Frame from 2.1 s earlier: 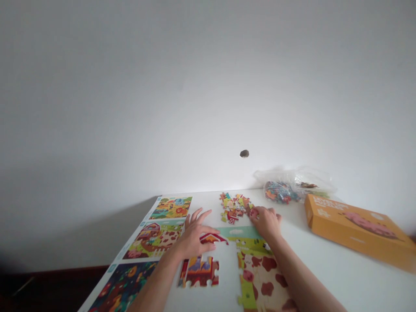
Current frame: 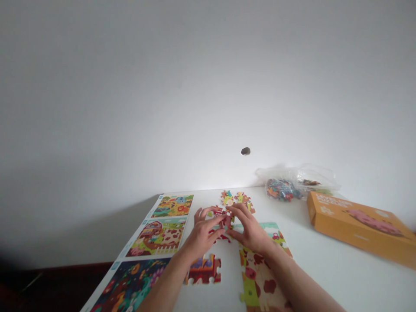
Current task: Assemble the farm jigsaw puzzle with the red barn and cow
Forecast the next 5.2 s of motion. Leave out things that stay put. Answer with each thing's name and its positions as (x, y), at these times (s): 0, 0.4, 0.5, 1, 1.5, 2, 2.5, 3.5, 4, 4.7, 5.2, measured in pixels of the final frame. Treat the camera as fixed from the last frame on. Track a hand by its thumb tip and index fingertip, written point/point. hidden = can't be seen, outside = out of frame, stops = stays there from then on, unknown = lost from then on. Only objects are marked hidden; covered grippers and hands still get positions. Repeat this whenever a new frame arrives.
pink pig puzzle piece: (222, 219) (215, 211) (212, 210) stops
left hand: (221, 229)/(227, 214) (210, 217)/(214, 208) (209, 217)/(212, 208) (215, 225)/(217, 214) stops
right hand: (230, 231)/(226, 209) (239, 219)/(236, 210) (242, 217)/(240, 211) (240, 221)/(239, 217) (239, 222)/(239, 214) (240, 223)/(240, 216) (243, 206)/(240, 197) (247, 196)/(250, 201) (245, 203)/(244, 203) (229, 216)/(226, 204) (233, 211)/(234, 204)

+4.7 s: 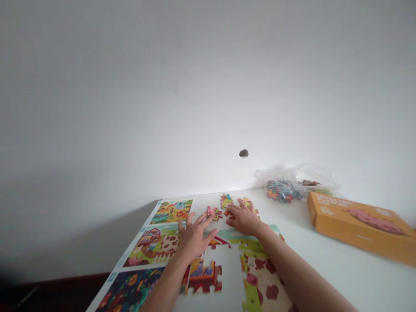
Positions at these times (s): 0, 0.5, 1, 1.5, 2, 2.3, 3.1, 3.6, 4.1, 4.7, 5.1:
teal and orange puzzle piece: (226, 198) (226, 198) (226, 198) (226, 198) (226, 198) (226, 198) (229, 206) (227, 228) (226, 236) (224, 231) (227, 226)
left hand: (214, 230)/(215, 216) (214, 231)/(215, 217) (214, 231)/(215, 217) (214, 230)/(214, 216) (213, 231)/(214, 216) (213, 230)/(213, 217) (210, 226)/(212, 209) (214, 227)/(219, 227) (216, 232)/(215, 242) (213, 227)/(214, 237) (214, 230)/(218, 226)
right hand: (229, 220)/(226, 208) (233, 214)/(234, 208) (242, 202)/(245, 201) (226, 218)/(231, 216) (235, 216)/(234, 211) (235, 210)/(236, 211) (235, 207)/(231, 199) (235, 227)/(231, 223) (234, 237)/(230, 230) (231, 241)/(228, 223) (232, 237)/(230, 222)

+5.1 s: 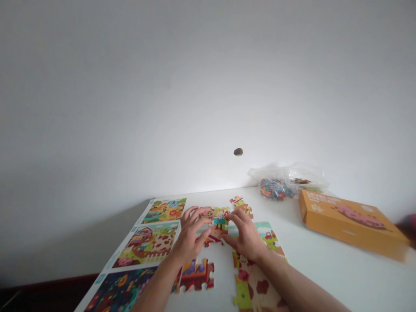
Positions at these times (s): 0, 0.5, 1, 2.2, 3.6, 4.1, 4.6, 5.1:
teal and orange puzzle piece: (220, 224) (200, 210) (207, 208) stops
green and brown puzzle piece: (246, 211) (246, 211) (243, 210) (244, 209) (222, 227) (220, 224) (208, 214) (199, 216)
left hand: (207, 228)/(211, 225) (195, 216)/(194, 220) (194, 214)/(197, 214) (196, 222)/(201, 219) (215, 237)/(219, 216) (214, 234)/(217, 215) (206, 224)/(206, 209) (199, 223)/(192, 215)
right hand: (225, 235)/(223, 220) (248, 215)/(248, 210) (246, 216)/(246, 215) (247, 214)/(239, 205) (228, 220)/(229, 221) (227, 221)/(228, 220) (238, 215)/(237, 213) (244, 215)/(242, 213)

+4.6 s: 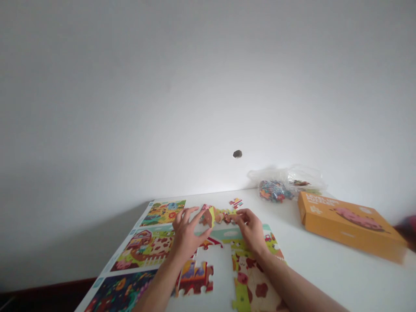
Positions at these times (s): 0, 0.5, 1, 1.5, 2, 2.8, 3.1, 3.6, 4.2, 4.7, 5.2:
green and brown puzzle piece: (207, 217) (198, 218) (199, 219) (199, 219) (198, 219) (198, 218) (198, 218) hidden hidden hidden hidden
red-striped barn roof puzzle piece: (236, 203) (236, 203) (236, 203) (236, 203) (236, 203) (234, 207) (221, 227) (210, 223) (208, 216) (216, 225) (217, 225)
left hand: (206, 226)/(205, 211) (198, 225)/(192, 217) (199, 226)/(193, 220) (199, 226)/(194, 218) (199, 227)/(193, 219) (203, 221)/(202, 211) (215, 233)/(217, 219) (209, 225)/(205, 215) (207, 225)/(202, 216) (213, 233)/(207, 225) (213, 235)/(211, 219)
right hand: (238, 217)/(236, 216) (244, 217)/(241, 215) (238, 222)/(238, 218) (233, 228)/(231, 218) (247, 215)/(248, 218) (237, 216)/(241, 207) (232, 242)/(222, 222) (232, 251)/(218, 239) (249, 223)/(239, 216) (225, 234)/(221, 218) (226, 237)/(221, 218)

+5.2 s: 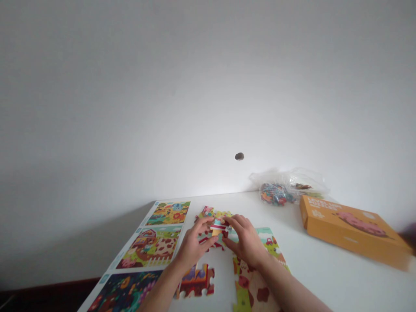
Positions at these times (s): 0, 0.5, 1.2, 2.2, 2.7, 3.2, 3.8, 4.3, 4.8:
left hand: (215, 236)/(213, 221) (216, 241)/(218, 223) (215, 240)/(218, 224) (214, 240)/(219, 224) (214, 240)/(219, 224) (213, 237)/(214, 223) (211, 234)/(213, 229) (209, 231)/(212, 230) (208, 230)/(212, 230)
right hand: (227, 238)/(223, 220) (226, 245)/(220, 224) (223, 246)/(219, 224) (220, 245)/(219, 226) (220, 244)/(220, 226) (222, 243)/(222, 223) (223, 242)/(223, 224) (222, 244)/(222, 225) (220, 244)/(222, 225)

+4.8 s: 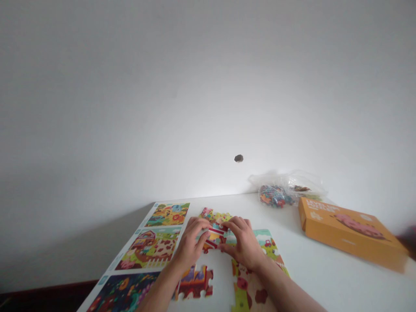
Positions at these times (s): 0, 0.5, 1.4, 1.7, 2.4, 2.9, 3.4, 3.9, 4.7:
red-striped barn roof puzzle piece: (216, 233) (216, 233) (219, 228) (218, 230) (217, 230) (216, 230) (208, 240) (205, 257) (203, 258)
left hand: (207, 232)/(211, 231) (207, 232)/(210, 231) (207, 230)/(210, 228) (210, 232)/(210, 234) (213, 235)/(211, 226) (214, 236)/(210, 229) (192, 219)/(197, 217) (199, 220)/(204, 221) (203, 226)/(210, 226)
right hand: (219, 246)/(221, 226) (219, 247)/(221, 226) (222, 241)/(223, 225) (220, 243)/(223, 227) (223, 241)/(222, 222) (224, 239)/(222, 220) (218, 259)/(214, 237) (210, 275)/(208, 252) (212, 273)/(206, 259)

